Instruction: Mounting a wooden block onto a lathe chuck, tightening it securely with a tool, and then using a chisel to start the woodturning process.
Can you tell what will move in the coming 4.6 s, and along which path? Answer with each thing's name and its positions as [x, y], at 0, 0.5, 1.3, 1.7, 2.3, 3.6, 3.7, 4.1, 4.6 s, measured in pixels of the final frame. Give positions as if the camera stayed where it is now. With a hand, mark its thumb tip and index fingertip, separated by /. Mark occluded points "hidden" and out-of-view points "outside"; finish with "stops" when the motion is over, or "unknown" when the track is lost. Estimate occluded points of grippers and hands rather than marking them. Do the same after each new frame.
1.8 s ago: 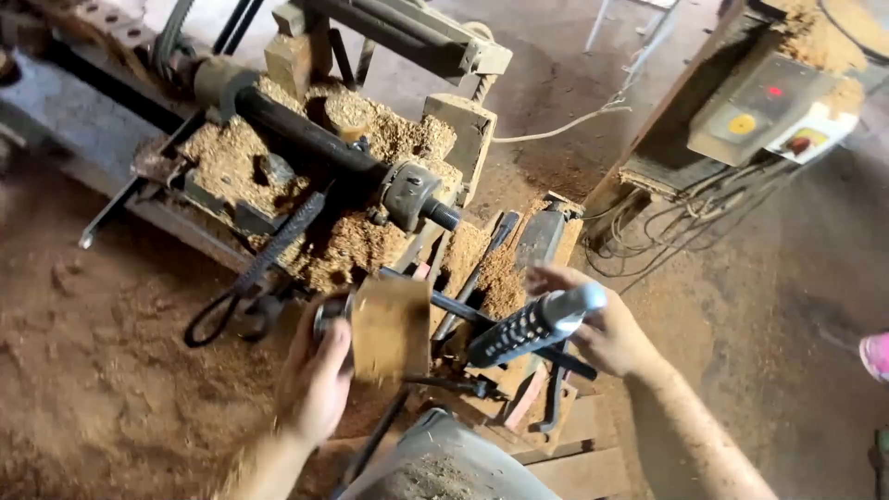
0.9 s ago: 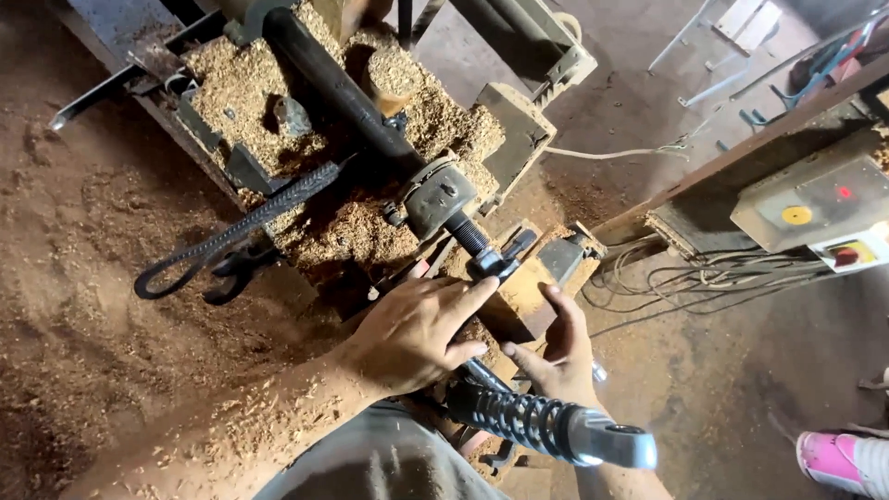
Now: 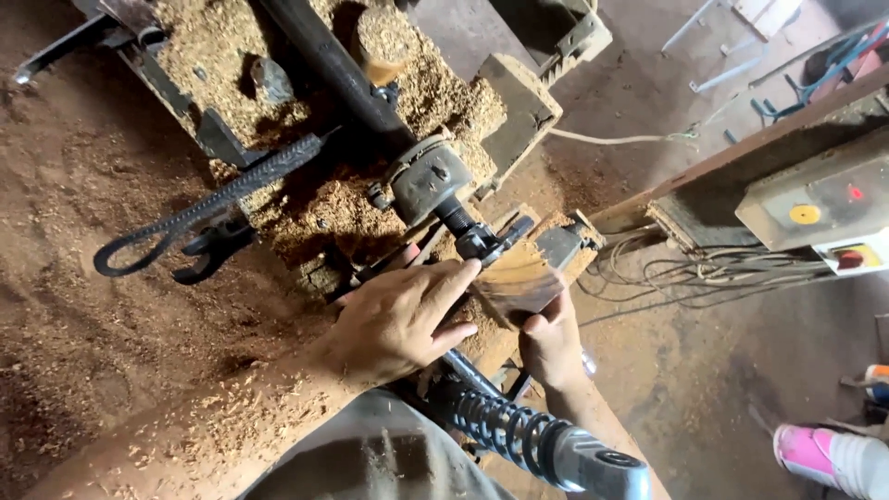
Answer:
wooden block with metal chuck: [518, 283] [513, 289] [507, 295] [502, 298] [498, 300] [505, 292] [504, 291] [497, 256] [499, 289]
rebar hook spanner with loop handle: [222, 199] [222, 199] [222, 199] [222, 199] [222, 199] [238, 188] [241, 188] [220, 161] [254, 185]
left hand: [479, 327]/[488, 255] [487, 340]/[487, 268] [485, 338]/[487, 271] [477, 324]/[456, 287] [465, 330]/[451, 275] [228, 203]/[200, 167] [229, 205]/[203, 176] [216, 186]/[181, 150] [234, 203]/[202, 160]
right hand: [528, 319]/[531, 248] [568, 321]/[540, 274] [562, 296]/[525, 284] [492, 338]/[549, 296] [492, 348]/[538, 304] [507, 343]/[559, 283] [502, 335]/[521, 299] [513, 297]/[519, 294] [509, 332]/[519, 287]

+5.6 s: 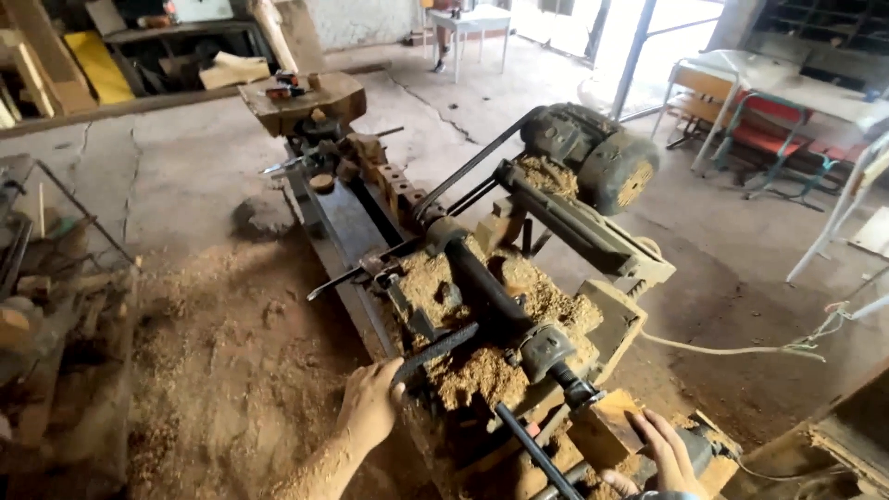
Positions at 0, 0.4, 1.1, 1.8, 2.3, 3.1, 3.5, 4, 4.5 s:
left hand: [397, 381]/[401, 358] [374, 391]/[393, 360] [388, 379]/[392, 372] [391, 383]/[392, 382] stops
right hand: [604, 470]/[636, 414] [604, 469]/[635, 414] [603, 470]/[635, 415] [613, 466]/[641, 418] [609, 491]/[642, 416] [608, 488]/[640, 415] [651, 445]/[649, 425] [603, 479]/[624, 414] [623, 467]/[649, 414]

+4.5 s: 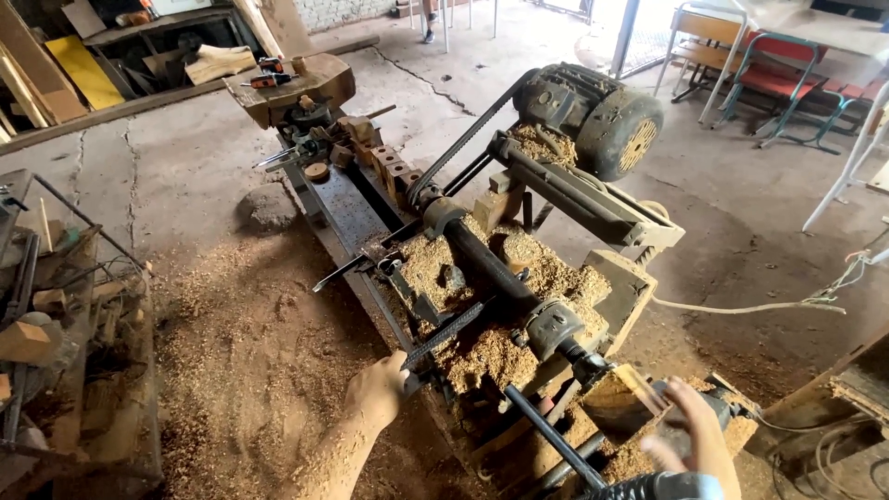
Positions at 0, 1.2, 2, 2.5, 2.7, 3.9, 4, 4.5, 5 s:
right hand: [637, 439]/[663, 384] [664, 410]/[643, 433] [636, 435]/[670, 385] [661, 419]/[672, 389] [620, 445]/[635, 393] [615, 443]/[630, 402] [622, 435]/[630, 391] [613, 441]/[627, 393] [615, 440]/[644, 386]

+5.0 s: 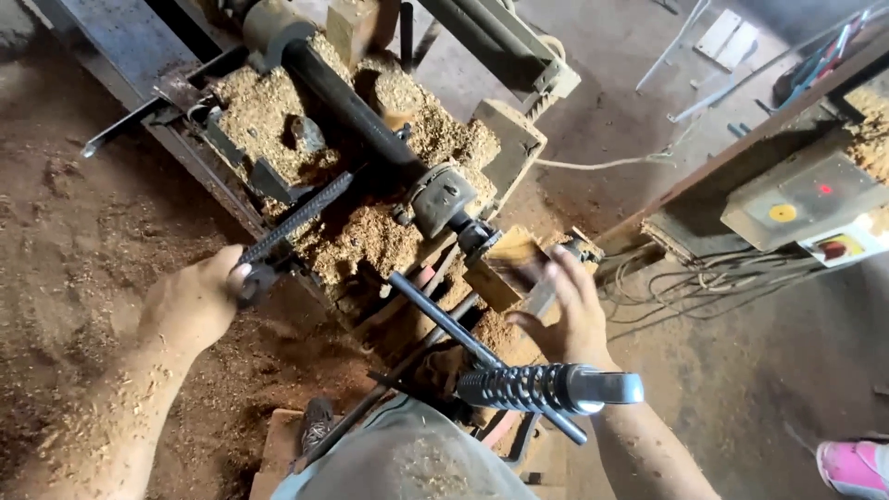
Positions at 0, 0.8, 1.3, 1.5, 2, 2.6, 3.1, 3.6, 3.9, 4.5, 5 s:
rebar hook spanner with loop handle: [288, 225] [291, 223] [290, 225] [289, 226] [289, 226] [285, 228] [283, 224] [275, 230] [288, 227] [265, 239] [302, 205]
left hand: [231, 281]/[235, 263] [234, 281]/[242, 263] [243, 283]/[244, 282] [238, 285]/[245, 279] [246, 282]/[246, 267] [231, 281]/[241, 255] [233, 264]/[240, 253] [216, 280]/[232, 252] [235, 279]/[247, 257] [188, 322]/[171, 295] [238, 278]/[226, 277]
right hand: [508, 315]/[546, 262] [520, 304]/[532, 261] [487, 316]/[531, 234] [482, 315]/[532, 229] [471, 313]/[530, 228] [461, 297]/[521, 231] [455, 294]/[518, 230] [465, 290]/[518, 232] [465, 289]/[523, 232] [468, 307]/[524, 237] [474, 306]/[525, 239]

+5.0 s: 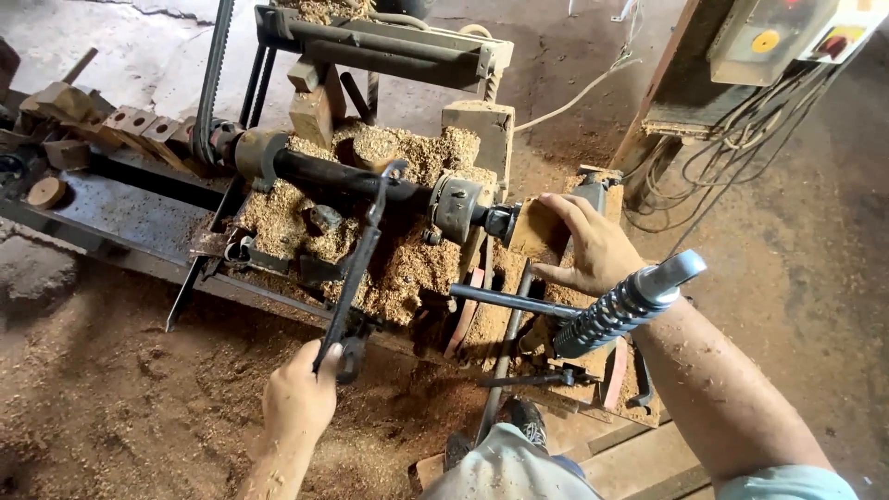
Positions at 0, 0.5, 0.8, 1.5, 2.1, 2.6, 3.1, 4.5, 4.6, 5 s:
rebar hook spanner with loop handle: [356, 269] [359, 263] [361, 261] [355, 264] [357, 263] [354, 274] [349, 274] [413, 81] [406, 109] [365, 182]
left hand: [341, 350]/[330, 357] [337, 333]/[332, 354] [341, 335]/[337, 350] [335, 335]/[334, 348] [340, 339]/[333, 361] [336, 351]/[328, 369] [328, 365]/[325, 359] [417, 133]/[403, 121] [412, 141]/[386, 117] [369, 380]/[367, 364]
right hand: [534, 271]/[544, 195] [534, 269]/[547, 192] [531, 266]/[548, 191] [531, 267]/[548, 193] [533, 272]/[547, 196] [548, 201]/[548, 204] [535, 260]/[522, 195] [534, 243]/[527, 198] stops

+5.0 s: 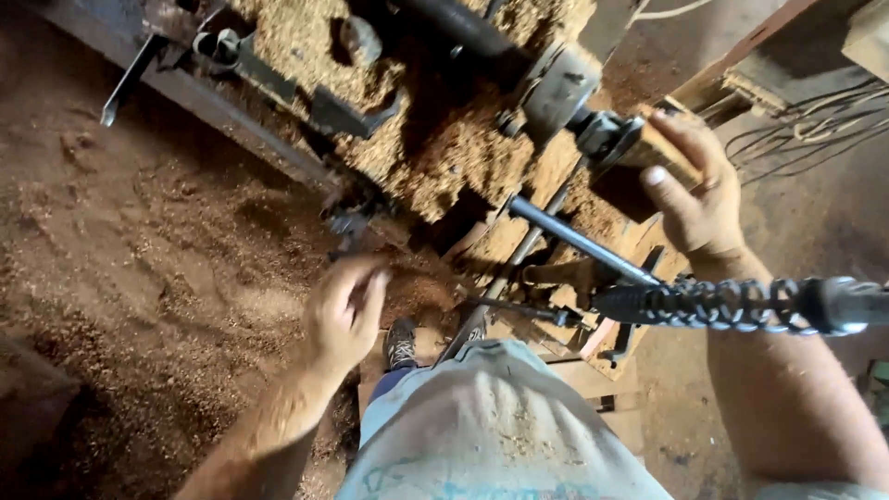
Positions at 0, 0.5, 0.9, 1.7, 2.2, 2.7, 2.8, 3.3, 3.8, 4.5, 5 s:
wooden block with metal chuck: [645, 167] [644, 164] [648, 174] [649, 174] [649, 172] [664, 172] [665, 171] [682, 171] [690, 160] [671, 178] [664, 168]
large open-end steel wrench: [349, 233] [343, 221] [347, 243] [324, 314] [434, 253] [427, 247] [437, 232] [568, 174] [615, 111] [639, 257] [488, 267]
left hand: [378, 276]/[381, 257] [359, 226]/[359, 238] [344, 238]/[351, 224] [284, 373]/[293, 417] [351, 335]/[361, 378] [320, 312]/[341, 297] [257, 345]/[274, 272] [498, 322]/[559, 206] [641, 183]/[663, 101] outside/[657, 280] [424, 412]/[431, 344]
right hand: [653, 174]/[655, 122] [645, 175]/[657, 123] [636, 180]/[655, 126] [641, 175]/[657, 119] [657, 177]/[661, 123] [667, 169]/[669, 111] [672, 173]/[673, 114] [691, 169]/[689, 114] [705, 159]/[689, 113] [694, 181]/[682, 121] [688, 159]/[665, 137]

